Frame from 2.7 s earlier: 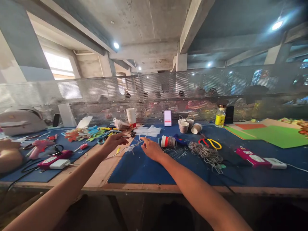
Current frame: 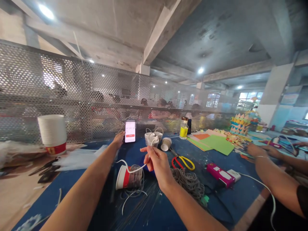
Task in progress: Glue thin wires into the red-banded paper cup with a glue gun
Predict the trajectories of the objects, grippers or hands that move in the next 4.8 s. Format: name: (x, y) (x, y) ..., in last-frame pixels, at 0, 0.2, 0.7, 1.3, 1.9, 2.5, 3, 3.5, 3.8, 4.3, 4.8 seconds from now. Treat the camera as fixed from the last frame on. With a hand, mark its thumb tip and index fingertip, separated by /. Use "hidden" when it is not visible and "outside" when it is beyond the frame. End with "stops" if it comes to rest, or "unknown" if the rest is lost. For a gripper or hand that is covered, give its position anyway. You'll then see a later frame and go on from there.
smartphone with lit screen: (130, 132) (130, 131) (127, 128) (109, 137) (83, 151) (76, 150) (74, 150) (76, 151) (76, 150) (75, 149) (78, 150)
white charging cable: (128, 169) (128, 169) (127, 169) (88, 180) (50, 226) outside outside outside outside outside outside
left hand: (129, 132)/(130, 132) (129, 132)/(129, 132) (124, 128)/(125, 127) (101, 137)/(109, 134) (73, 148)/(87, 140) (63, 146)/(86, 134) (60, 146)/(82, 134) (61, 145)/(82, 134) (62, 145)/(83, 134) (62, 144)/(86, 132) (64, 142)/(92, 133)
right hand: (150, 146)/(141, 151) (150, 146)/(141, 151) (149, 145)/(143, 144) (138, 143)/(131, 140) (113, 160)/(105, 164) (95, 180)/(90, 190) (94, 182)/(89, 192) (93, 184)/(91, 192) (94, 183)/(91, 191) (90, 183)/(87, 194) (94, 180)/(90, 194)

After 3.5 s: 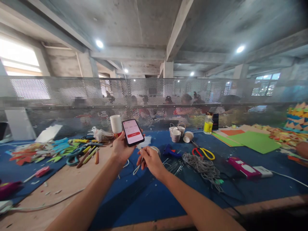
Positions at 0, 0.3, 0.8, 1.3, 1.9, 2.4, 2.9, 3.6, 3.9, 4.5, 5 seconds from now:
smartphone with lit screen: (133, 132) (133, 132) (133, 131) (134, 132) (136, 132) (137, 131) (138, 132) (140, 130) (141, 125) (147, 126) (148, 128)
white charging cable: (135, 171) (135, 171) (135, 171) (134, 171) (134, 172) (134, 173) (135, 173) (136, 168) (137, 161) (140, 154) (139, 154)
left hand: (125, 130)/(132, 125) (125, 130)/(132, 125) (126, 129)/(134, 124) (126, 129)/(137, 124) (129, 130)/(141, 127) (128, 129)/(142, 126) (130, 130)/(145, 129) (136, 129)/(143, 126) (137, 124)/(142, 122) (144, 124)/(148, 123) (146, 126)/(149, 125)
right hand: (141, 150)/(140, 154) (141, 150)/(140, 154) (139, 149)/(138, 155) (141, 147)/(140, 155) (141, 148)/(141, 154) (140, 149)/(140, 154) (140, 149)/(141, 155) (141, 148)/(142, 150) (150, 145)/(150, 145) (162, 143)/(160, 142) (161, 143)/(160, 143)

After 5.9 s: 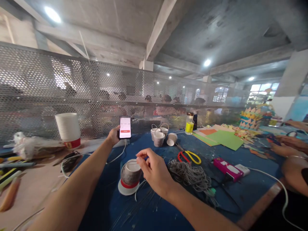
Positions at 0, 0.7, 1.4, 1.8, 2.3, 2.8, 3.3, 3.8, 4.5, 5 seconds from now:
smartphone with lit screen: (125, 127) (125, 131) (121, 123) (120, 123) (116, 122) stops
white charging cable: (115, 159) (112, 160) (109, 156) (107, 154) (101, 152) (93, 150) (96, 149) (98, 148) hidden hidden
left hand: (122, 127)/(125, 125) (121, 128)/(125, 126) (118, 122)/(119, 120) (117, 122)/(117, 120) (112, 121)/(113, 118) (112, 121)/(113, 120) (111, 119)/(114, 119) (109, 120)/(113, 120) (107, 120)/(107, 124) (109, 138)/(110, 139)
right hand: (140, 159)/(138, 157) (139, 160)/(137, 158) (138, 160)/(137, 159) (138, 161)/(137, 160) (138, 160)/(137, 159) (139, 159)/(137, 159) (140, 158)/(138, 158) (141, 157)/(139, 157) (143, 155)/(142, 154) (148, 150)/(147, 150)

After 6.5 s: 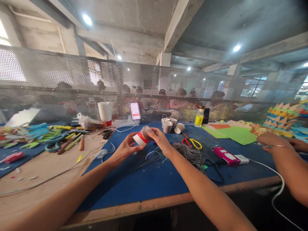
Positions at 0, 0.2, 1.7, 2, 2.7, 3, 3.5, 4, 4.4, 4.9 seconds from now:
red-banded paper cup wrapped in gray twine: (142, 137) (140, 137) (142, 145) (143, 145) (139, 139) (140, 136) (139, 137) (139, 139) (139, 139) (134, 135)
gray twine strand: (151, 153) (151, 153) (151, 153) (151, 153) (151, 153) (151, 153) (151, 153) (150, 140) (147, 133) (145, 136)
right hand: (149, 131)/(149, 129) (146, 133)/(147, 130) (150, 132)/(149, 134) (150, 131)/(150, 133) (146, 135)/(146, 133) (144, 138)/(146, 133) (144, 139)/(146, 134) (149, 135)/(148, 134) (149, 135)/(149, 132) (150, 133)/(149, 132)

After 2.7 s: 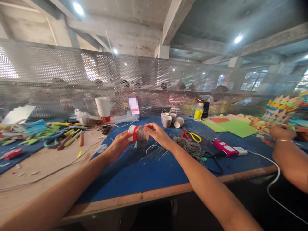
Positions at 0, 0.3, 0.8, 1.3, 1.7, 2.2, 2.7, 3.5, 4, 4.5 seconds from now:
red-banded paper cup wrapped in gray twine: (139, 133) (140, 130) (138, 131) (138, 133) (138, 133) (133, 130) (119, 123) hidden hidden hidden
gray twine strand: (152, 146) (152, 146) (152, 146) (150, 135) (146, 127) (144, 131) (131, 130) (140, 122) (144, 133) (150, 147)
left hand: (134, 132)/(140, 130) (130, 128)/(137, 127) (137, 136)/(138, 133) (139, 139)/(140, 135) (139, 139)/(140, 136) (135, 134)/(135, 131) (122, 127)/(122, 126) unknown
right hand: (146, 129)/(145, 127) (144, 132)/(145, 128) (143, 134)/(145, 129) (148, 129)/(148, 129) (148, 129)/(148, 127) (149, 127)/(148, 126) (144, 141)/(140, 143) (177, 109)/(163, 116) (199, 131)/(184, 135) (170, 131)/(170, 131)

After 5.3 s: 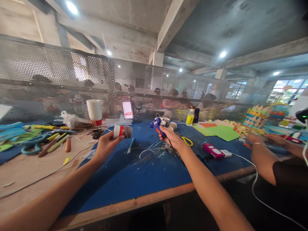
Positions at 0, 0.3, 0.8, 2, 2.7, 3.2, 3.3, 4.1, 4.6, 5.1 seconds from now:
blue glue gun: (158, 126) (159, 122) (145, 127) (140, 137) stops
right hand: (158, 127)/(158, 130) (156, 126)/(156, 127) (142, 132)/(141, 133) (139, 143)/(145, 144) (139, 143)/(145, 143) (139, 142)/(146, 142) (139, 142)/(146, 142) (140, 141)/(145, 140) (140, 141)/(144, 140) (139, 143)/(146, 143)

